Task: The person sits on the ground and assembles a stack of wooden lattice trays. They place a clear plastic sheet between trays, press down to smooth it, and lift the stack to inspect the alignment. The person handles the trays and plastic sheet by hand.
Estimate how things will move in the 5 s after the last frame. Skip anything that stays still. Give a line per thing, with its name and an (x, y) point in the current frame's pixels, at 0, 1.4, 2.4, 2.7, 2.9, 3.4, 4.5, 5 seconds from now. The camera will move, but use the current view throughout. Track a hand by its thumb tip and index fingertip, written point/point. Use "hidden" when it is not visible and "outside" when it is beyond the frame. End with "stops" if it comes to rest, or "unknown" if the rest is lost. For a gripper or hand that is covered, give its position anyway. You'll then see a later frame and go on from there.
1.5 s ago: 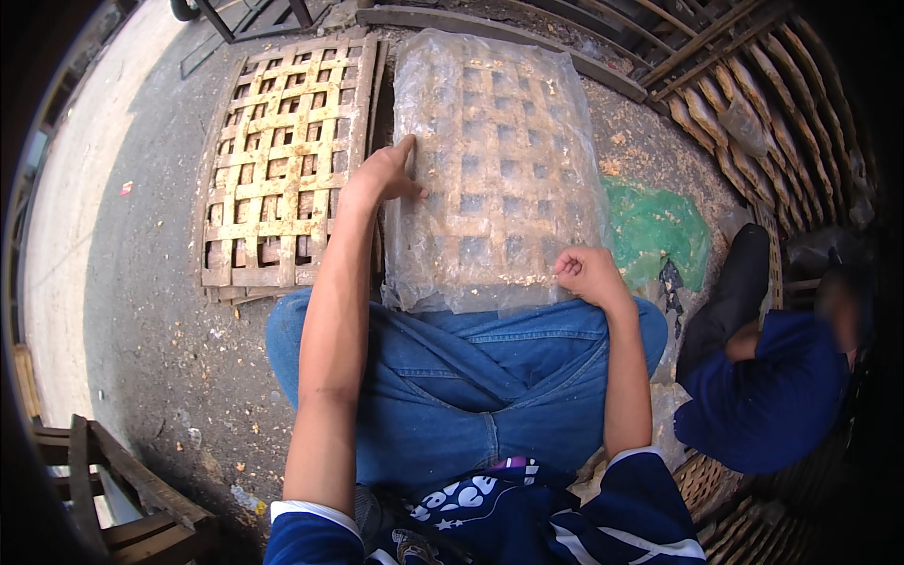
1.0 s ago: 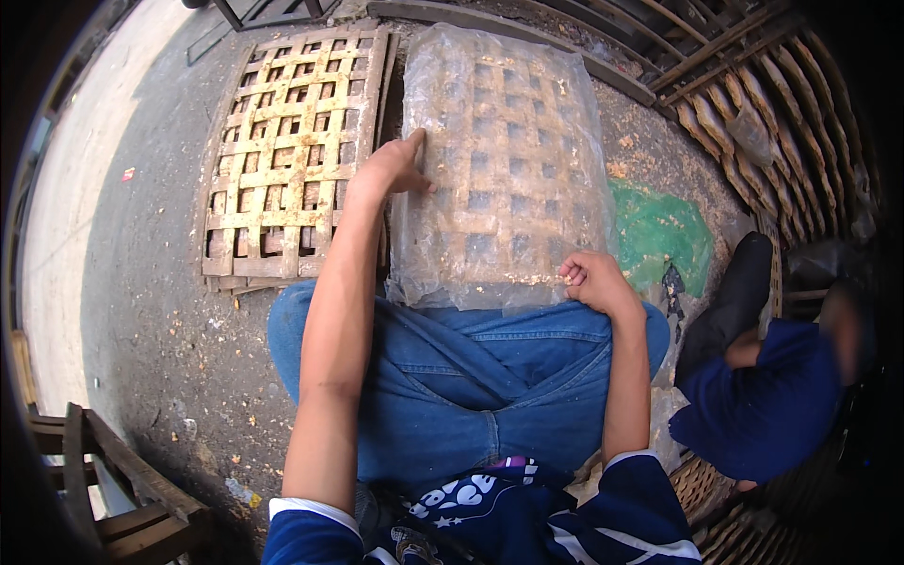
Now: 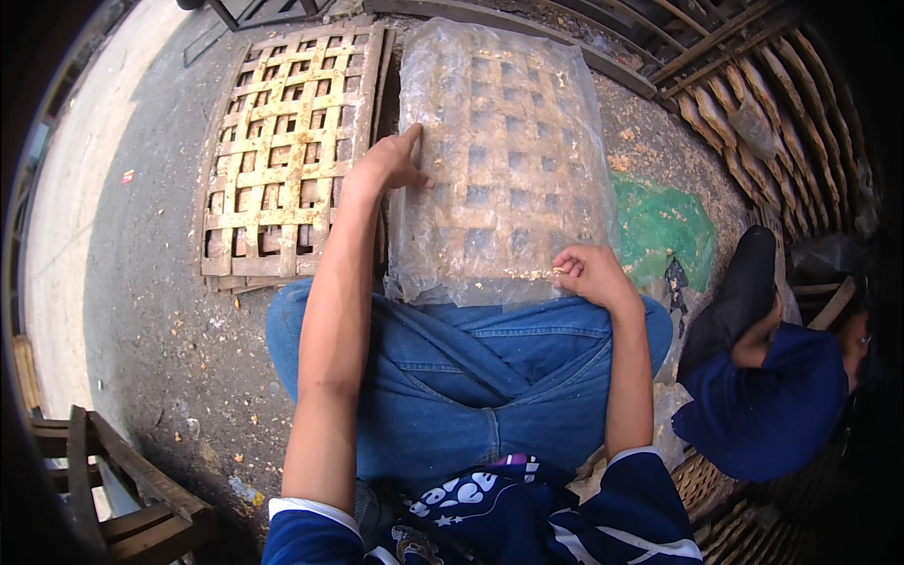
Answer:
right hand: (561, 279)/(561, 268) (548, 277)/(546, 268) (533, 279)/(532, 274) (681, 205)/(679, 194) (685, 225)/(679, 217) (610, 163)/(615, 147) (640, 148)/(649, 145) (572, 106)/(577, 93)

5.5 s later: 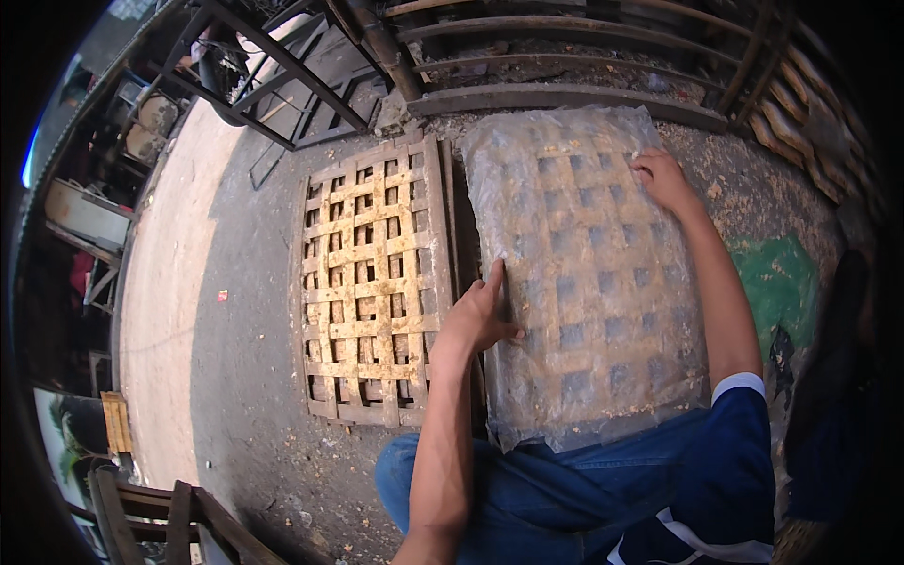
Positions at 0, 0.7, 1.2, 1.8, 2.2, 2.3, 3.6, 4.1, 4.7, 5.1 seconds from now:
left hand: (513, 336)/(493, 260) (513, 338)/(493, 260) (516, 339)/(496, 262) (523, 323)/(498, 252) (526, 332)/(502, 256) (529, 336)/(505, 257) (521, 328)/(497, 250) (511, 310)/(495, 256) (511, 294)/(488, 239) (564, 305)/(552, 319)
right hand: (643, 173)/(634, 166) (634, 158)/(630, 147) (658, 147)/(658, 142) (731, 230)/(735, 217) (583, 165)/(585, 137) (579, 152)/(590, 109) (674, 237)/(675, 195) (661, 306)/(668, 275) (660, 296)/(667, 264) (651, 298)/(654, 291)

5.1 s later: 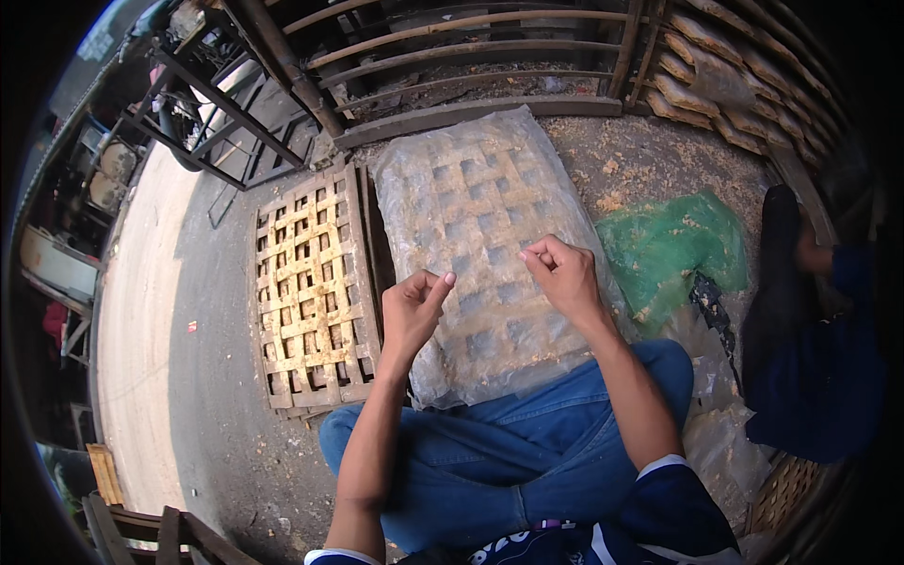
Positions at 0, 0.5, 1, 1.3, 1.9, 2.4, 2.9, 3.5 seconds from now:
left hand: (448, 276)/(445, 291) (429, 283)/(498, 279) (385, 262)/(391, 252) (396, 266)/(396, 256) (400, 267)/(400, 256) (405, 267)/(402, 256) (413, 269)/(408, 257) (402, 268)/(405, 257)
right hand: (528, 259)/(530, 253) (455, 326)/(447, 274) (615, 231)/(617, 230) (604, 251)/(609, 240) (588, 277)/(593, 248) (582, 254)/(596, 258) (586, 264)/(584, 241) (613, 314)/(626, 297)

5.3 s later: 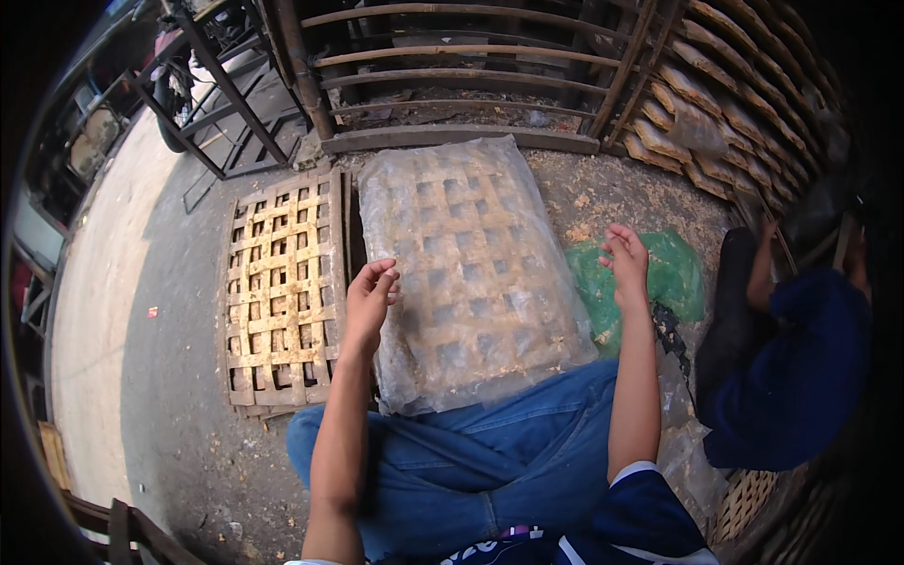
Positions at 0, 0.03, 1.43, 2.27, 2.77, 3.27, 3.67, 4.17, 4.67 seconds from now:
left hand: (393, 273)/(393, 264) (394, 273)/(392, 263) (413, 300)/(397, 268) stops
right hand: (609, 237)/(609, 228) (599, 237)/(598, 228) (540, 288)/(544, 273) (538, 289)/(542, 274) (538, 289)/(542, 275) (538, 290)/(542, 274) (538, 290)/(542, 274) (538, 291)/(542, 275) (546, 265)/(548, 253)

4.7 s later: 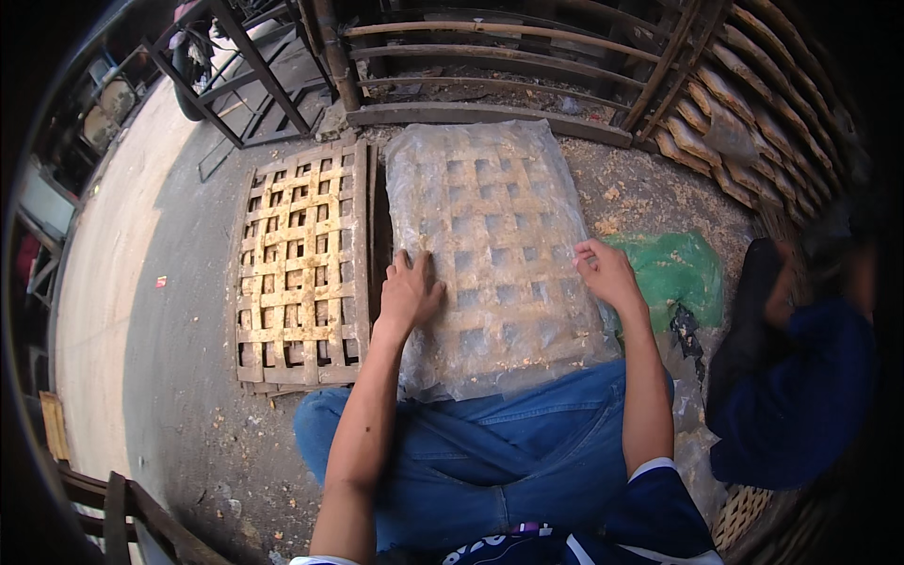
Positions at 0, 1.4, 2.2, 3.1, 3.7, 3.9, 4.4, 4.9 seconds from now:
left hand: (439, 285)/(423, 251) (447, 287)/(425, 260) (450, 284)/(427, 262) (409, 265)/(394, 253) (415, 258)/(400, 238) (423, 267)/(411, 240) (431, 273)/(418, 242) unknown
right hand: (577, 261)/(579, 249) (538, 165)/(548, 149) (518, 157)/(541, 130) (593, 261)/(596, 251) (583, 241)/(589, 227) (551, 247)/(558, 236) (554, 246)/(563, 231) (568, 244)/(576, 221)

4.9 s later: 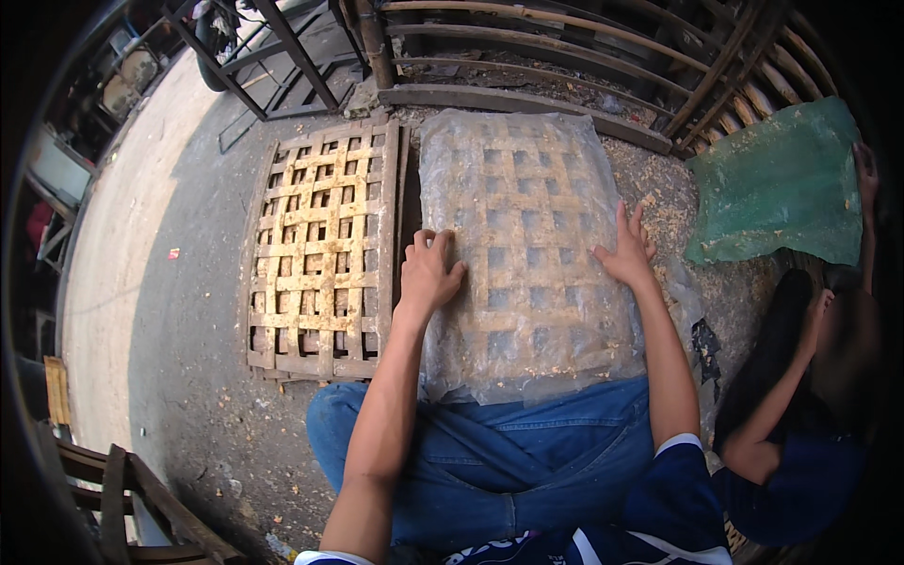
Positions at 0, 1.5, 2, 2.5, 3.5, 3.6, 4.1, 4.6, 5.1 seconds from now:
right hand: (601, 248)/(611, 225) (599, 238)/(602, 226) (595, 232)/(600, 233) (593, 233)/(593, 227) (552, 230)/(567, 182) (594, 250)/(606, 210) (606, 265)/(620, 240) (599, 270)/(613, 243) (539, 369)/(547, 340)

